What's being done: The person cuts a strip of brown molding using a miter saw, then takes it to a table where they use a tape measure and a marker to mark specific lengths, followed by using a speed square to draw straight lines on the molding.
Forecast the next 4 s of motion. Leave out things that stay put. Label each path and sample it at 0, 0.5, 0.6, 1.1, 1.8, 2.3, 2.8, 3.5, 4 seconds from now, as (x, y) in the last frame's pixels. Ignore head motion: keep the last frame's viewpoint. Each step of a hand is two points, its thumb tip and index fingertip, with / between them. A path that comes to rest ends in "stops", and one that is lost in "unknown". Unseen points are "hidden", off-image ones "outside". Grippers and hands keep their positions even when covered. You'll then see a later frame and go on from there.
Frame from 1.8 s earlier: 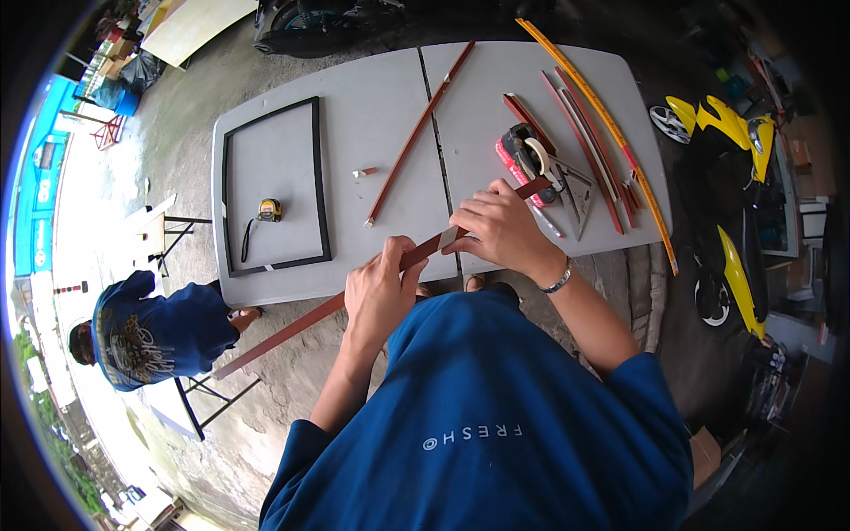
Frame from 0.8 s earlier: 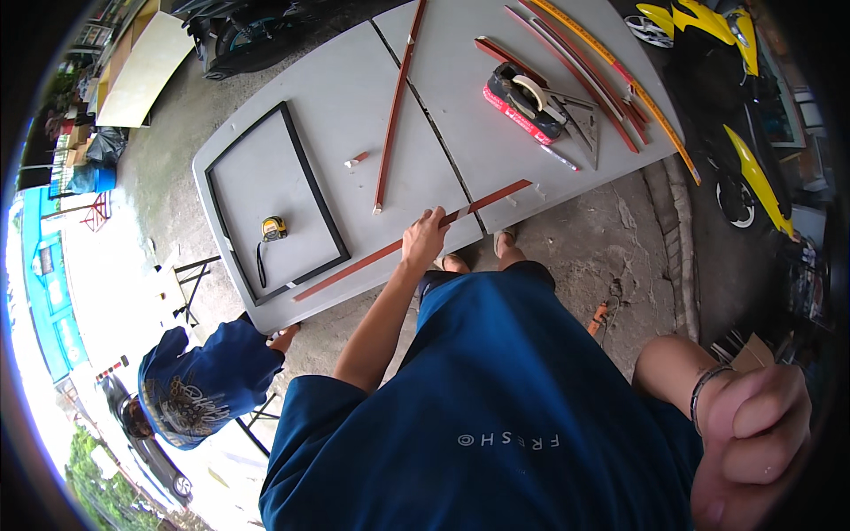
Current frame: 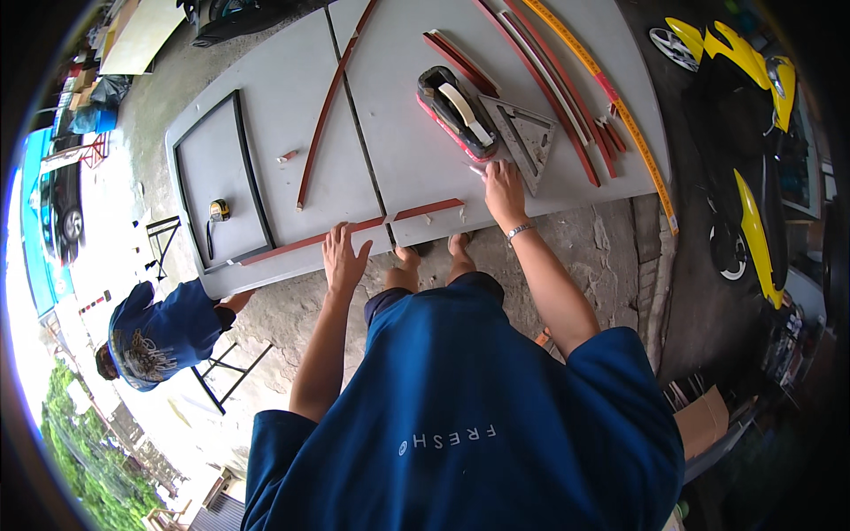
white marker with red end: (479, 171) (585, 118) (587, 106) (476, 162) (324, 274) (383, 266) (475, 208) stops
yellow and black tape measure: (219, 210) (219, 210) (219, 210) (219, 210) (258, 265) (322, 272) (327, 232) (339, 235) (340, 236)
left hand: (367, 243)/(353, 223) (338, 295)/(327, 294) (331, 294)/(320, 294) (235, 226)/(217, 233) (283, 264)/(245, 252) (344, 266)/(303, 258) (344, 226)/(310, 222) (357, 225)/(324, 225) (358, 226)/(324, 225)
right hand: (487, 176)/(491, 170) (575, 121)/(580, 113) (581, 109)/(585, 97) (505, 141)/(497, 138) (281, 271)/(280, 246) (351, 275)/(351, 263) (478, 198)/(481, 195) (471, 196)/(475, 192) (479, 194)/(478, 192)

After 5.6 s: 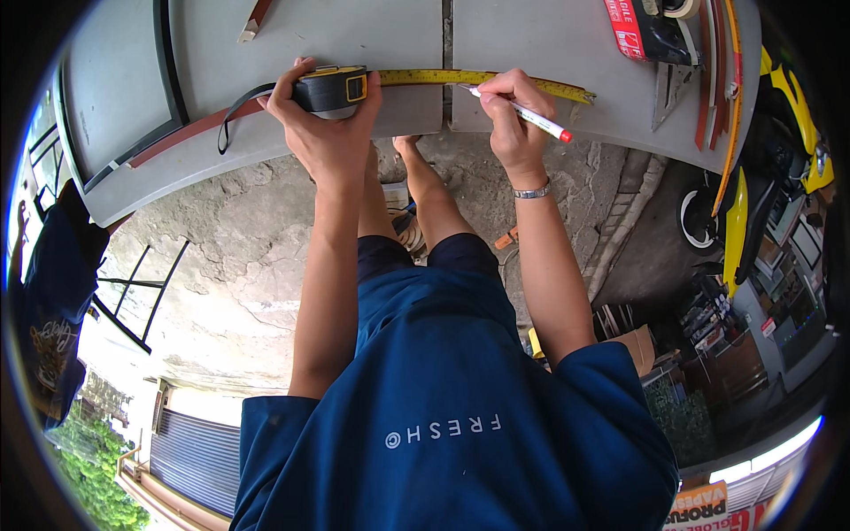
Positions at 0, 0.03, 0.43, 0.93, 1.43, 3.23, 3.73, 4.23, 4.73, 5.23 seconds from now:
long brown molding strip: (260, 11) (260, 11) (260, 11) (260, 11) (260, 11) (260, 11) (260, 11) hidden (349, 86) (381, 88)
white marker with red end: (523, 113) (523, 113) (525, 114) (527, 111) (526, 111) hidden outside hidden (305, 94) (309, 102)
yellow and black tape measure: (331, 89) (331, 89) (330, 89) (332, 89) hidden (120, 319) (139, 276) (120, 300) (101, 347) (111, 273)

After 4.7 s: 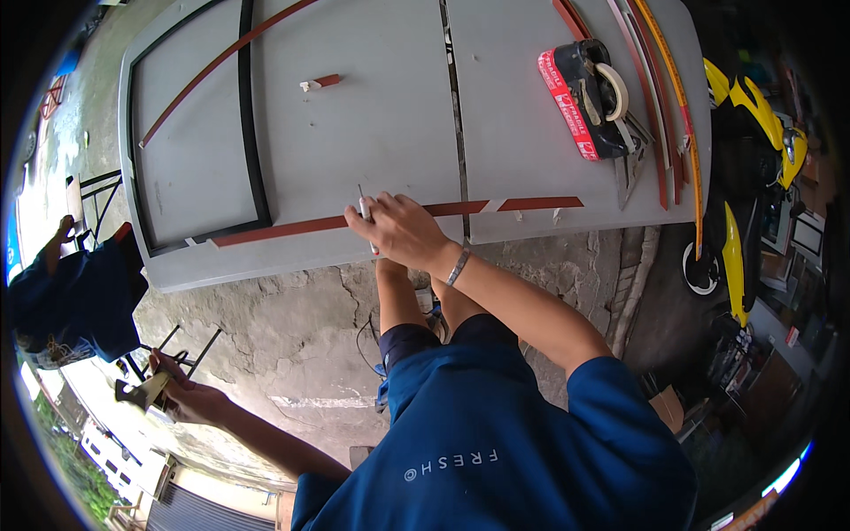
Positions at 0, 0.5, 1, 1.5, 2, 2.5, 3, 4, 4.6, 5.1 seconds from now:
white marker with red end: (367, 218) (365, 222) (603, 251) (589, 222) (582, 217) (581, 219) (532, 236) (527, 227) (531, 225) (610, 273)
yellow and black tape measure: (159, 389) (192, 329) (275, 272) (396, 226) (397, 222) (400, 221) (400, 222) hidden (399, 222) (357, 180)
left hand: (158, 375)/(150, 362) (200, 307)/(190, 300) (300, 253)/(259, 257) (421, 213)/(375, 208) (424, 209)/(377, 203) stops
right hand: (368, 228)/(351, 211) (369, 242)/(354, 220) (596, 224)/(594, 217) (577, 198)/(579, 189) (570, 196)/(573, 189) (580, 196)/(578, 190) (513, 220)/(510, 220) (506, 212)/(503, 218) (508, 211)/(506, 216) (598, 256)/(593, 246)

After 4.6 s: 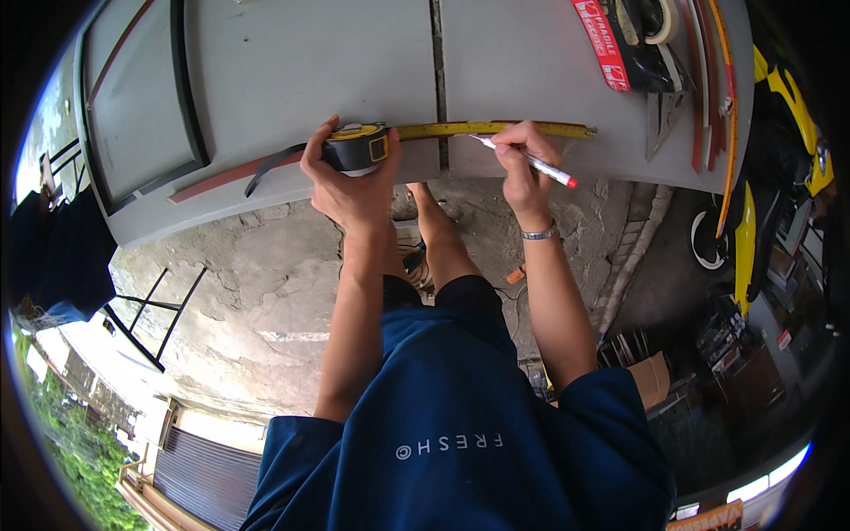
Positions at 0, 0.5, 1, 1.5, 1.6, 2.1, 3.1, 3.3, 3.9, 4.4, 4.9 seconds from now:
white marker with red end: (534, 162) (636, 250) (626, 234) (639, 260) (639, 266) (570, 249) (603, 117) (597, 130) (658, 90) (745, 197) (714, 352)
yellow and black tape measure: (356, 147) (292, 96) (262, 62) (256, 53) (249, 56) stops
metal speed square: (663, 118) (663, 118) (663, 118) (663, 118) (663, 118) (663, 118) (663, 118) (663, 118) (631, 79) (723, 152) (679, 349)
left hand: (395, 131)/(326, 126) (347, 69)/(250, 83) (295, 62)/(246, 48) (279, 70)/(247, 47) (278, 78)/(254, 58) (199, 76)/(195, 73) (346, 123)/(338, 135) (330, 113)/(349, 143) (336, 123)/(318, 144) (365, 120)/(355, 117) (483, 295)/(463, 113)
right hand: (505, 141)/(501, 147) (622, 223)/(617, 208) (615, 201)/(607, 187) (627, 220)/(620, 194) (636, 232)/(631, 205) (571, 232)/(576, 180) (605, 130)/(606, 115) (603, 140)/(602, 128) (640, 88)/(642, 95) (735, 175)/(734, 177) (721, 270)/(763, 275)

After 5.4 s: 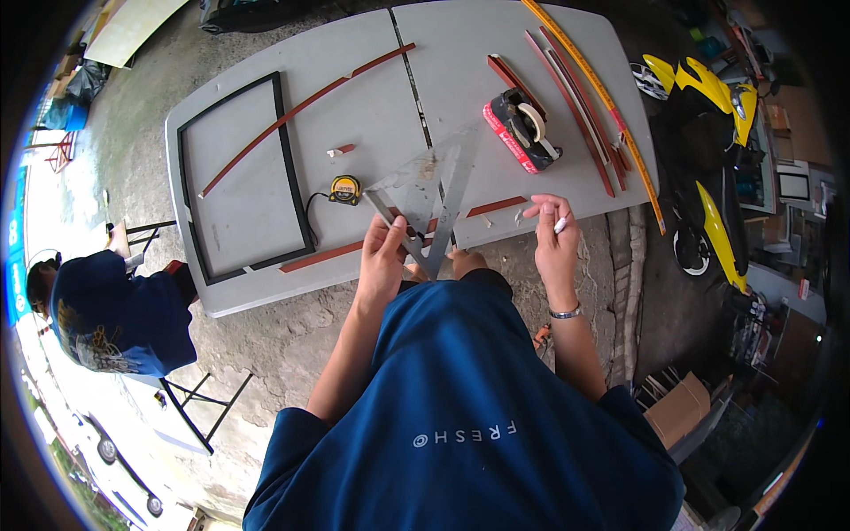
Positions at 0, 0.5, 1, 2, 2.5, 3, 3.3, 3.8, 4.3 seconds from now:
long brown molding strip: (356, 247) (356, 247) (356, 247) (502, 156) (528, 220) (523, 203) (511, 205) (495, 211) (494, 210)
white marker with red end: (559, 226) (597, 254) (521, 217) (563, 123) (572, 225) (557, 203) (545, 204) (529, 210) (528, 209)
metal speed square: (428, 199) (534, 256) (442, 249) (254, 336) (409, 255) (446, 229) (436, 236) (418, 237) (423, 238)
left hand: (398, 214)/(410, 205) (508, 291)/(525, 275) (386, 272)/(398, 256) (214, 326)/(212, 303) (412, 225)/(410, 216) (439, 215)/(436, 208) (424, 223)/(423, 216) (408, 235)/(408, 226) (411, 233)/(412, 225)
right hand: (552, 200)/(542, 198) (578, 242)/(566, 243) (494, 212)/(492, 216) (512, 118)/(516, 116) (559, 208)/(557, 215) (538, 189)/(534, 203) (529, 192)/(524, 204) (513, 199)/(510, 210) (512, 199)/(509, 210)

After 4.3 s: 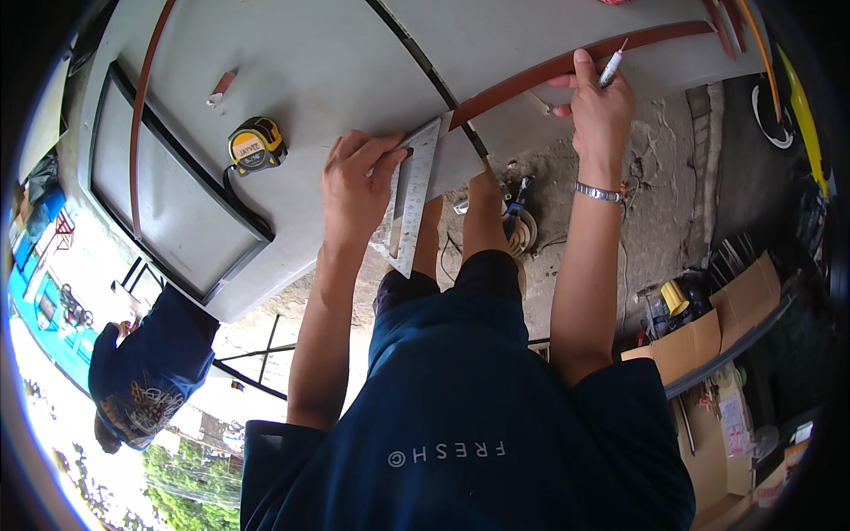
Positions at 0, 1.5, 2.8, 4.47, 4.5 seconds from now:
long brown molding strip: (147, 62) (147, 62) (147, 62) (284, 54) (292, 52)
white marker with red end: (612, 66) (550, 186) (562, 172) (412, 235) (415, 237)
metal speed square: (409, 189) (407, 192) (404, 197) (261, 268) (267, 281)
left hand: (401, 151)/(398, 137) (399, 152)/(398, 131) (395, 153)/(395, 134) (228, 217)/(289, 192) (234, 221)/(299, 196)
right hand: (578, 48)/(575, 67) (521, 158)/(525, 144) (534, 127)/(542, 104) (364, 221)/(388, 192) (368, 224)/(392, 195)

